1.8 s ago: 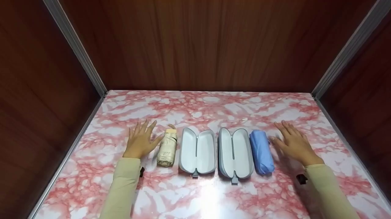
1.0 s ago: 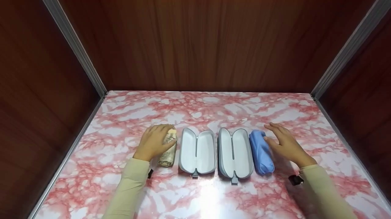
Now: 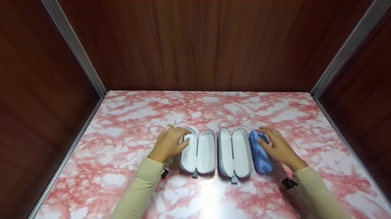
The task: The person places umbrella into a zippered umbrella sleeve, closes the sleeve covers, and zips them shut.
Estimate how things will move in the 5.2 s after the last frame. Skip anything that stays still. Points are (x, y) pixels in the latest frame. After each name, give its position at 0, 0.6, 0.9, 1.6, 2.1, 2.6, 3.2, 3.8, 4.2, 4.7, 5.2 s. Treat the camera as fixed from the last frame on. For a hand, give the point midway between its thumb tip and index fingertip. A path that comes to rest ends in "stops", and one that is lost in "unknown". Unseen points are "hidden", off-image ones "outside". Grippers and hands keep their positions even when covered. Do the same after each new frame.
left hand: (193, 134) (213, 137) (223, 140) (231, 141) (231, 142) (230, 144) (233, 140) stops
right hand: (260, 134) (255, 136) (253, 136) (250, 142) (251, 142) (252, 142) (252, 142) (252, 142) (252, 142) (255, 139) (265, 139)

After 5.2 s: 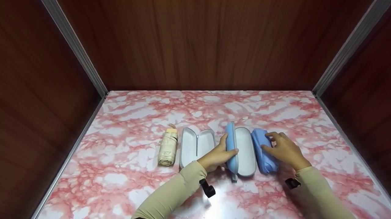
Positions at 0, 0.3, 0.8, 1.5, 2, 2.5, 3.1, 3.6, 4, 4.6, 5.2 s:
folded blue umbrella: (265, 151) (264, 151) (264, 151) (267, 146) (260, 144) (250, 146) (247, 149) (246, 149) (247, 151) (249, 152) (250, 152)
right hand: (266, 138) (266, 141) (264, 139) (267, 135) (261, 132) (251, 135) (246, 136) (244, 137) (244, 137) (248, 137) (254, 134)

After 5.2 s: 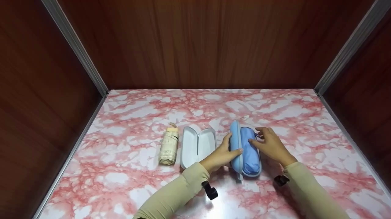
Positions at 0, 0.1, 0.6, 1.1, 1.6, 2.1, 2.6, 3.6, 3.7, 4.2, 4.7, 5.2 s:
left hand: (240, 138) (240, 138) (243, 139) (247, 144) (251, 145) (252, 147) (253, 147) (252, 145) (252, 145) (245, 141) (243, 132) (239, 127)

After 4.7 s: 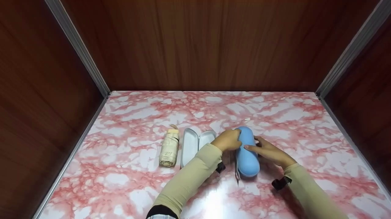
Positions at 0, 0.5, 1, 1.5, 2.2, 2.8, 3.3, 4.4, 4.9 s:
left hand: (244, 134) (240, 130) (239, 129) (238, 128) (235, 124) (237, 123) (238, 122) (239, 122) (242, 122)

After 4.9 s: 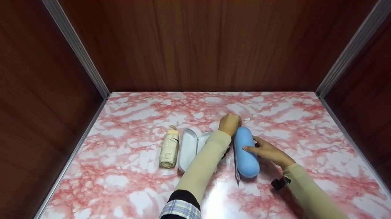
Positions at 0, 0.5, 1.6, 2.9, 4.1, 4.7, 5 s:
left hand: (242, 122) (241, 123) (245, 137) stops
right hand: (250, 139) (251, 139) (250, 139) (254, 136) (242, 122) stops

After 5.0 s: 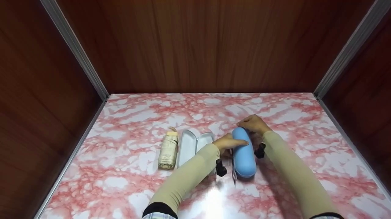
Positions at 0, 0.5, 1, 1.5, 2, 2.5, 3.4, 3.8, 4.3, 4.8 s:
right hand: (241, 123) (242, 122) (244, 122) (247, 123) (248, 125) (251, 129) (252, 131) (252, 132) (253, 135) (254, 136)

